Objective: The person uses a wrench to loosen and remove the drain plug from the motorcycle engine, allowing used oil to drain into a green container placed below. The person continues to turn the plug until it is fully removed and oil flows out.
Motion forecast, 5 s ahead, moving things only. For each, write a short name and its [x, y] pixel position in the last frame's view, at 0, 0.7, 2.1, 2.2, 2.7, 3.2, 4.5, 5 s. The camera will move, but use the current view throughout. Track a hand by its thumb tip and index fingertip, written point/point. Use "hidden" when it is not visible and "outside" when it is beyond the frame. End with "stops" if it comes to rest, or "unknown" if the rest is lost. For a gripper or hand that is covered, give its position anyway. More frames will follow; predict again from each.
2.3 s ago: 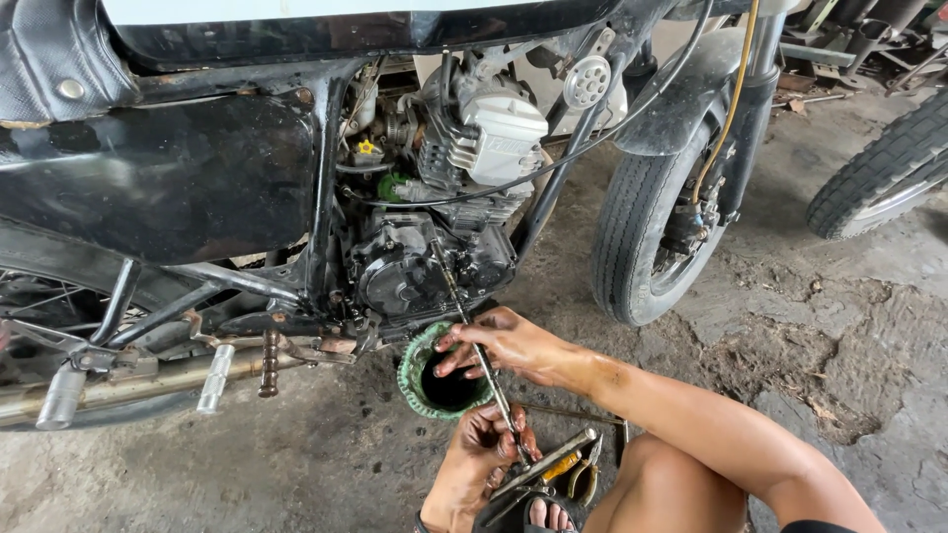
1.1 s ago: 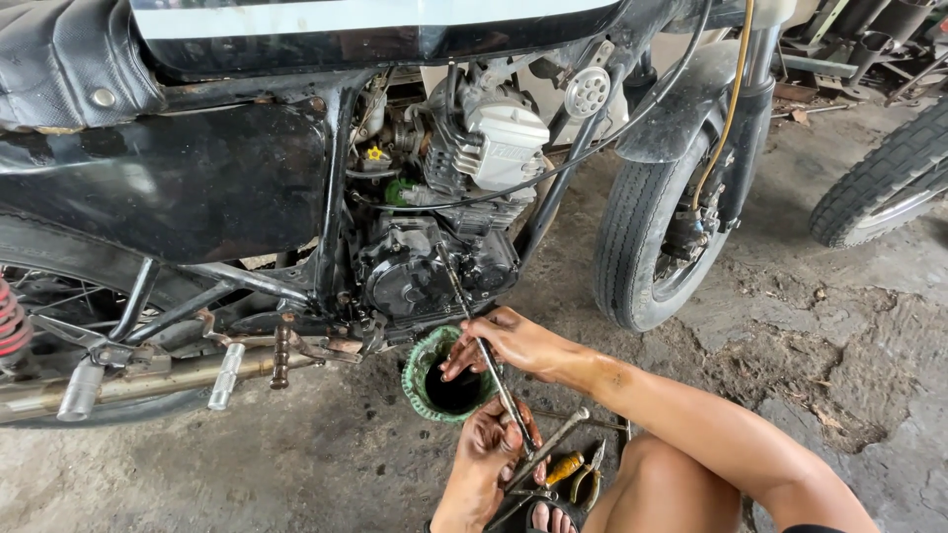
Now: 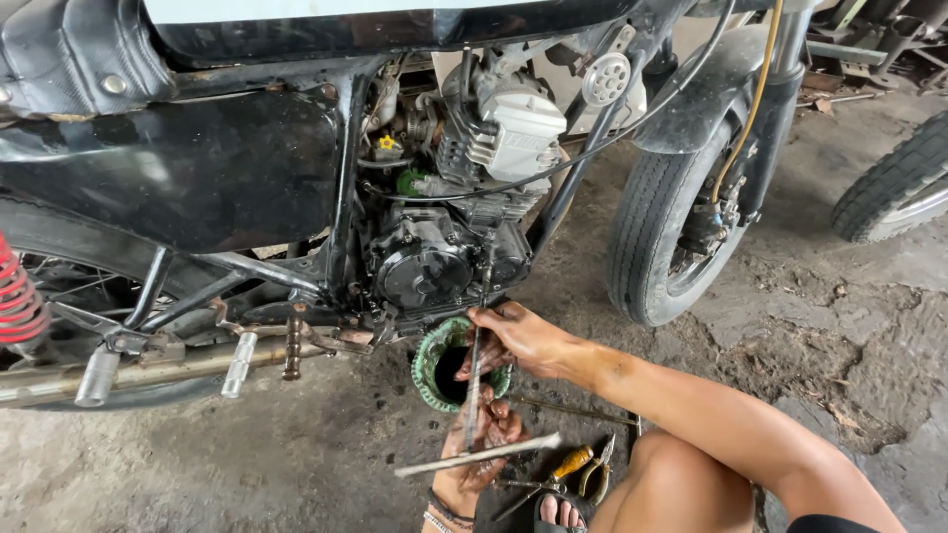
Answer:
metal T-handle socket wrench: [476, 382] [497, 376] [496, 373] [499, 372] [497, 371] [503, 372] [506, 362] [499, 372]
left hand: [483, 428]/[485, 406] [500, 420]/[536, 412] [514, 442]/[524, 422] [520, 441]/[531, 419] [531, 429]/[533, 429] [518, 439]/[541, 413] [523, 411]/[547, 390] [517, 427]/[521, 414]
right hand: [469, 311]/[477, 325] [468, 308]/[484, 318] [461, 307]/[473, 339] [456, 307]/[467, 343] [460, 329]/[479, 319] [463, 320]/[484, 359] [477, 313]/[495, 324] [472, 316]/[474, 347]

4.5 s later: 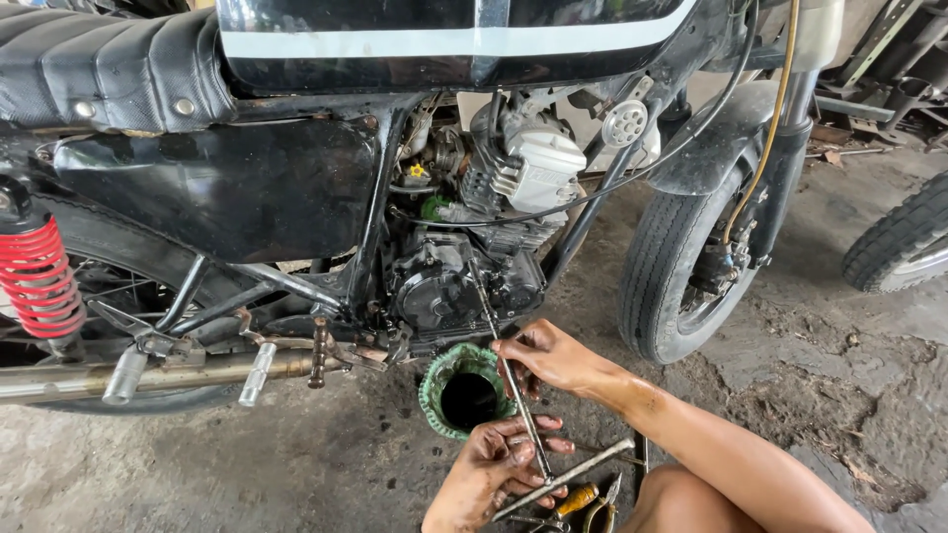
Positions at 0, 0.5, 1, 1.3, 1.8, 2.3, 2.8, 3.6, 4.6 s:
metal T-handle socket wrench: [517, 395] [510, 405] [529, 406] [517, 407] [535, 409] [532, 410] [538, 410] [517, 413] [519, 412]
left hand: [533, 445]/[556, 426] [526, 462]/[530, 449] [536, 478]/[568, 449] [532, 480]/[538, 468] [541, 478]/[575, 446] [562, 483]/[561, 472] [569, 474]/[580, 468] [543, 483]/[559, 478] [553, 508]/[569, 509]
right hand: [491, 345]/[508, 357] [487, 347]/[487, 378] [493, 347]/[499, 384] [490, 345]/[482, 390] [500, 341]/[493, 387] [493, 351]/[508, 363] [488, 343]/[492, 390] [488, 329]/[474, 376] [489, 327]/[475, 369]

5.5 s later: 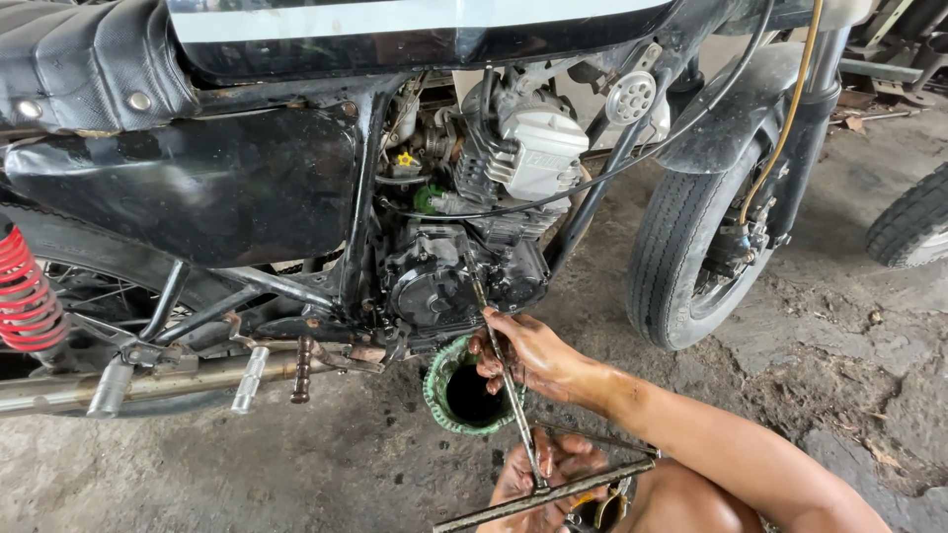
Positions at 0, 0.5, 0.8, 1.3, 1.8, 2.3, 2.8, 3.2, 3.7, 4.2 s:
left hand: [539, 474]/[547, 470] [527, 462]/[547, 464] [536, 451]/[549, 463] [541, 508]/[565, 446] [538, 502]/[531, 443] [530, 495]/[526, 445] [535, 496]/[520, 451] [527, 500]/[520, 454] [531, 494]/[521, 451] [531, 506]/[532, 452]

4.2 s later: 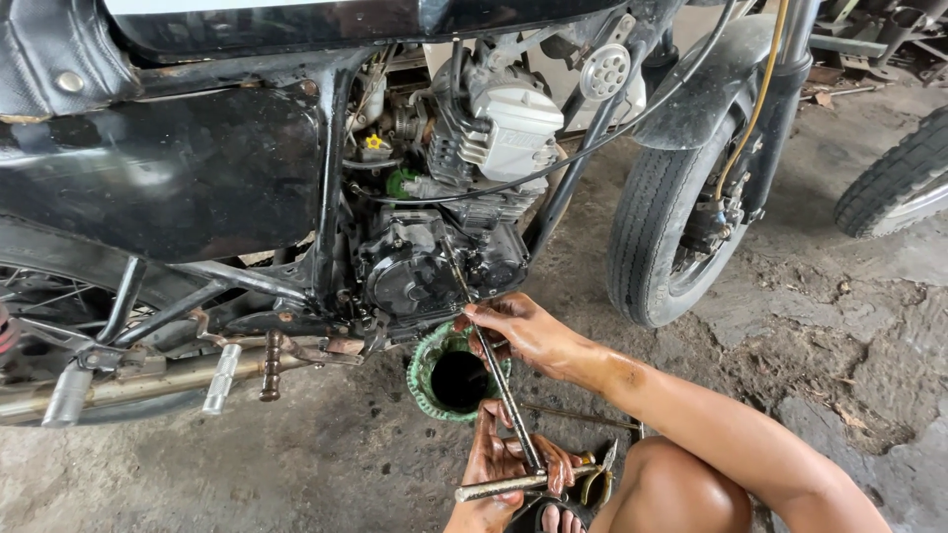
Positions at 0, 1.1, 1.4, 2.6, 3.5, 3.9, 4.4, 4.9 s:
metal T-handle socket wrench: [502, 385] [496, 390] [518, 400] [524, 388] [530, 385] [537, 382] [523, 379] [521, 381]
left hand: [510, 488]/[512, 434] [522, 431]/[529, 438] [531, 457]/[543, 441] [535, 489]/[551, 436] [545, 434]/[543, 411] [494, 406]/[495, 399] [561, 490]/[533, 448] [540, 466]/[497, 485]
right hand: [463, 308]/[459, 334] [464, 318]/[478, 328] [483, 323]/[491, 333] [493, 324]/[506, 313] [493, 315]/[506, 311] [489, 306]/[507, 341] [483, 312]/[495, 335] [484, 313]/[496, 339]

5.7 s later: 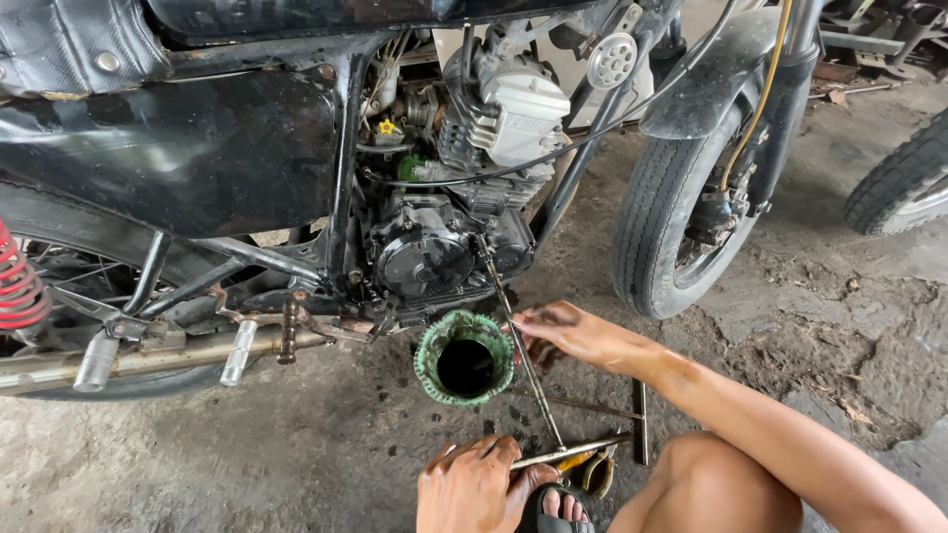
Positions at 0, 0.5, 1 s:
metal T-handle socket wrench: [530, 369] [533, 345] [518, 338]
left hand: [555, 464]/[502, 470] [558, 450]/[508, 450] [538, 443]/[493, 445]
right hand: [521, 324]/[512, 321] [625, 417]/[612, 424] [560, 418]/[520, 385]

